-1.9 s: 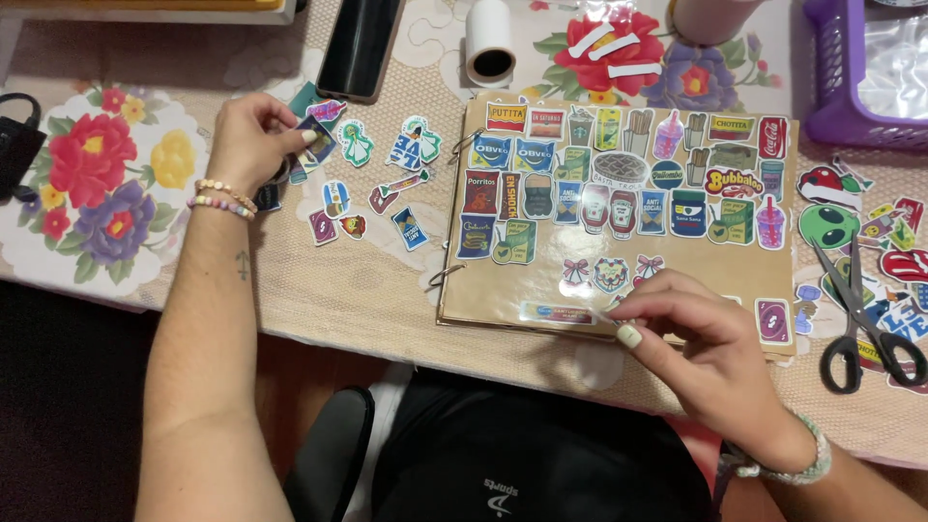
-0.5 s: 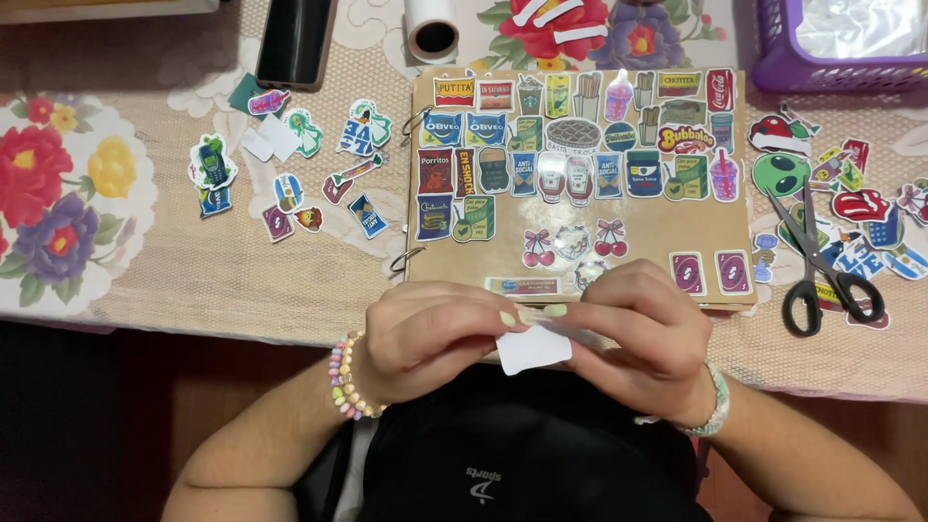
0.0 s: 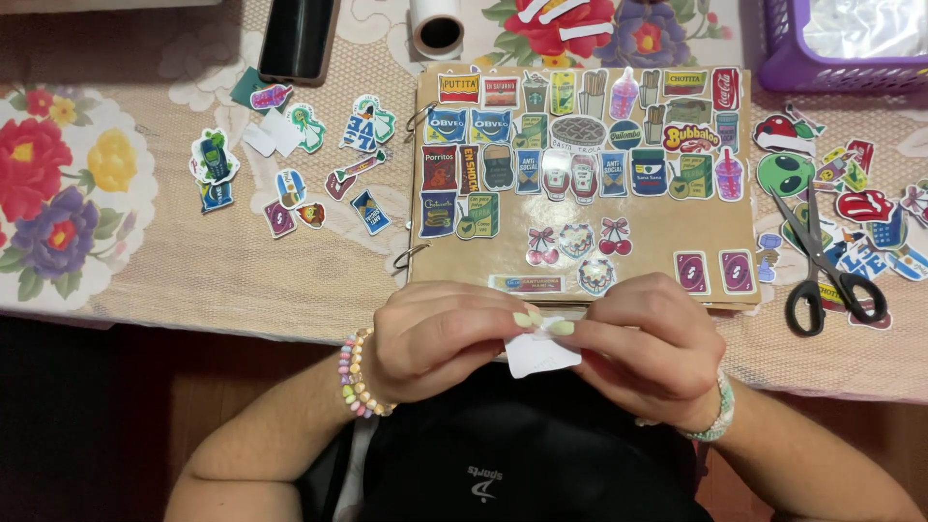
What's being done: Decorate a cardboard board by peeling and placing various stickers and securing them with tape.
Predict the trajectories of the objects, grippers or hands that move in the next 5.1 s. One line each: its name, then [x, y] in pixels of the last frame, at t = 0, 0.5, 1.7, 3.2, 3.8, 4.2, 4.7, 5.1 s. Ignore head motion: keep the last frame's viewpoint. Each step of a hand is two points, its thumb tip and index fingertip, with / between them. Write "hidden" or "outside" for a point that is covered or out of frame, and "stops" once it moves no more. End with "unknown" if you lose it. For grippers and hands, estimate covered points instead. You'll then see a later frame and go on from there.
dark blue snack packet sticker: [541, 352] [525, 353] [422, 160] [415, 181] [417, 183] [415, 184] [409, 185] [408, 170]
cherries with pink bow sticker: [542, 246] [542, 246] [537, 249] [432, 264] [424, 267] stops
left hand: [508, 348]/[524, 320] [487, 355]/[511, 347] [431, 221]/[409, 165] [446, 297]/[405, 198] [445, 295]/[406, 194] [443, 295]/[406, 197] [435, 284]/[397, 187] [431, 269]/[385, 182]
right hand: [571, 349]/[569, 327] [558, 357]/[548, 338] [555, 257]/[550, 217] [450, 256]/[444, 215] [445, 259]/[436, 217] [443, 261]/[437, 215] [447, 258]/[443, 213] [537, 192]/[566, 163]

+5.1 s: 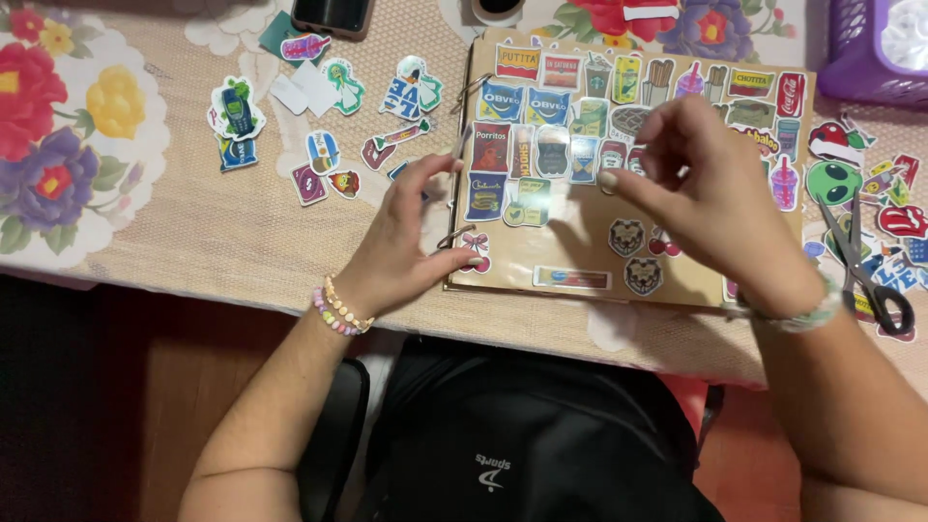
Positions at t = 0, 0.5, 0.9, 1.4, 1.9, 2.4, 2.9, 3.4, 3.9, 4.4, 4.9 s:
dark blue snack packet sticker: [463, 145] [545, 211] [579, 213] [566, 205] stops
heart-shaped cake sticker: [625, 236] [625, 236] [625, 236] [625, 236] [625, 236] [625, 236] [625, 236] [625, 240] [559, 244] [500, 245] [502, 248]
left hand: [476, 254]/[440, 156] [546, 200]/[539, 200] [565, 188]/[563, 166] [528, 226]/[537, 196] [553, 272]/[560, 216] [574, 253]/[589, 207] [531, 283]/[570, 181] [520, 280]/[563, 195] [484, 291]/[502, 171] [477, 282]/[481, 179] [482, 306]/[498, 231]
right hand: [603, 182]/[640, 154] [575, 217]/[581, 195] [599, 196]/[601, 190] [583, 196]/[591, 179] [581, 198]/[593, 187] [692, 242]/[699, 232] [622, 251]/[638, 219] [637, 229]/[641, 229] [571, 241]/[574, 226] [515, 239]/[513, 201] [532, 231]/[532, 194]

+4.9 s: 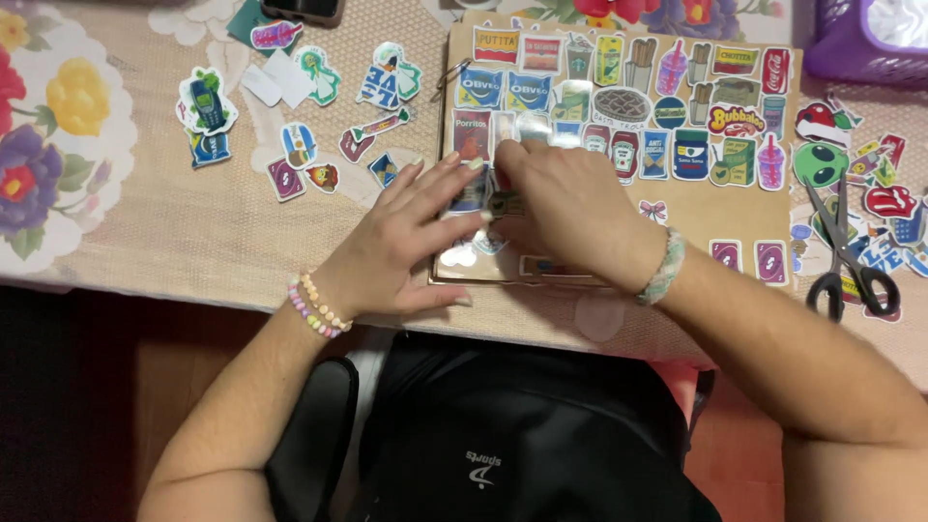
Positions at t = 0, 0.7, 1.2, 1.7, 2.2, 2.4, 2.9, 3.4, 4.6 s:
cherries with pink bow sticker: [652, 213] [652, 213] [655, 227] [611, 226] [530, 236] stops
left hand: [471, 297]/[484, 220] [615, 269]/[651, 170] [610, 267]/[646, 173] [492, 201]/[516, 107] [532, 350]/[519, 286] [535, 348]/[523, 281] [535, 345]/[525, 275] [540, 350]/[528, 265] [495, 254]/[558, 235]
right hand: [520, 220]/[519, 182] [645, 238]/[668, 210] [659, 216]/[665, 218] [612, 218]/[621, 214] [534, 229]/[536, 216] [535, 228]/[535, 216] [533, 225]/[534, 211] [535, 232]/[548, 194] [591, 284]/[599, 272]

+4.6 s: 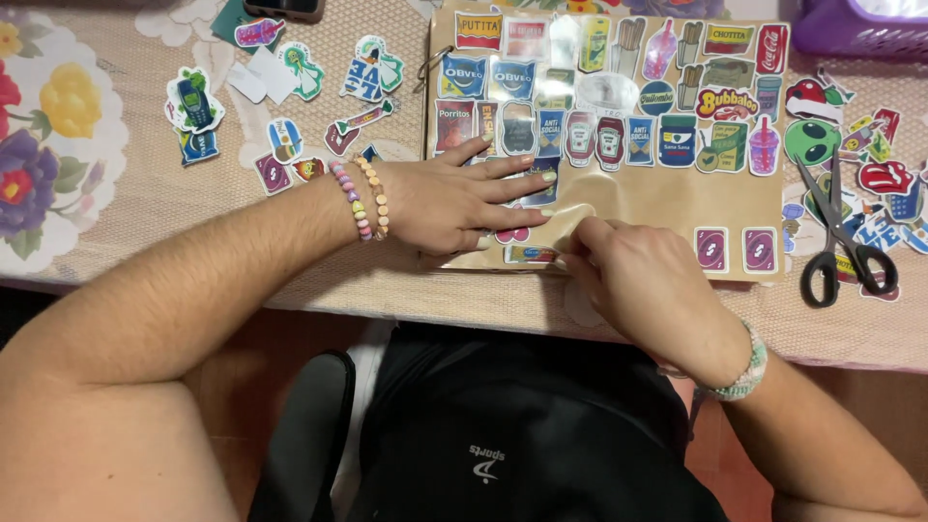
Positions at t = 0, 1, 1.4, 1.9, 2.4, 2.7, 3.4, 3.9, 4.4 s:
long rectangular toothpaste sticker: [539, 255] [500, 252] [495, 250] [502, 247] stops
heart-shaped cake sticker: [615, 243] [615, 243] [615, 243] [615, 243] [615, 243] [613, 249] [556, 224] [548, 221] [551, 217]
left hand: [482, 240]/[545, 219] [476, 301]/[466, 251] [485, 307]/[469, 250] [506, 318]/[492, 261] [575, 256]/[644, 202] [564, 258]/[638, 204] [528, 211]/[583, 142] [536, 217]/[588, 150] [543, 228]/[602, 108]
right hand: [577, 266]/[586, 255] [521, 251]/[530, 245] [524, 253]/[530, 242] [521, 280]/[527, 261] [609, 260]/[637, 236] [626, 246]/[640, 240] [567, 214]/[574, 215] [561, 212]/[568, 208] [571, 252]/[563, 231]

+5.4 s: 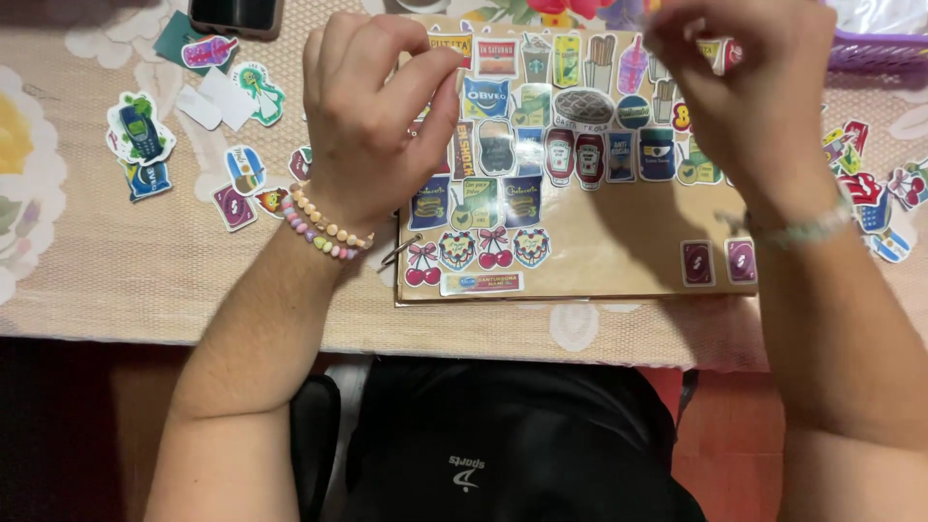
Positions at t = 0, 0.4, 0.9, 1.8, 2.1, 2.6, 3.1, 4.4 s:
thin candy stick sticker: hidden [587, 307] [547, 280] [562, 291] [555, 301] [560, 294] [553, 282] outside
left hand: [455, 67]/[451, 64] [528, 318]/[522, 302] [526, 337]/[516, 296] [564, 334]/[551, 298] [540, 307]/[542, 305] [528, 297]/[527, 294] [529, 326]/[522, 289] [487, 332]/[480, 306]

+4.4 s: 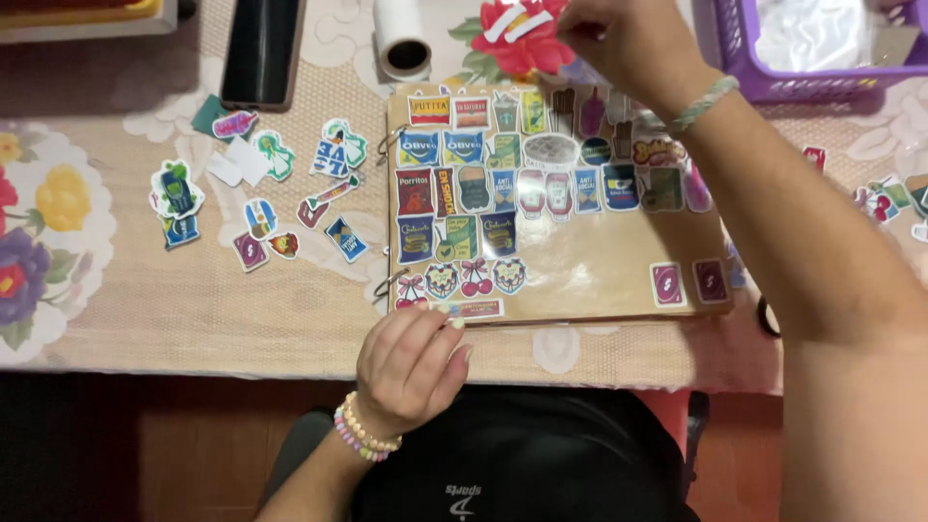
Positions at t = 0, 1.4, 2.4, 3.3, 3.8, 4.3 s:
thin candy stick sticker: [583, 30] [583, 62] stops
purple Uno card sticker: [666, 284] [666, 284] [673, 304] [722, 321] [719, 256] [717, 226]
purple Uno card sticker: [709, 280] [709, 280] [709, 280] [709, 280] [709, 280] [698, 295]
left hand: [464, 351]/[457, 327] [623, 319]/[657, 224] [605, 327]/[700, 241] [712, 334]/[717, 325] [682, 314]/[714, 260] [656, 332]/[716, 228]
right hand: [558, 39]/[557, 43] [713, 296]/[714, 281] [680, 295]/[687, 295] [743, 347]/[728, 348] [736, 294]/[734, 272] [706, 286]/[716, 275]

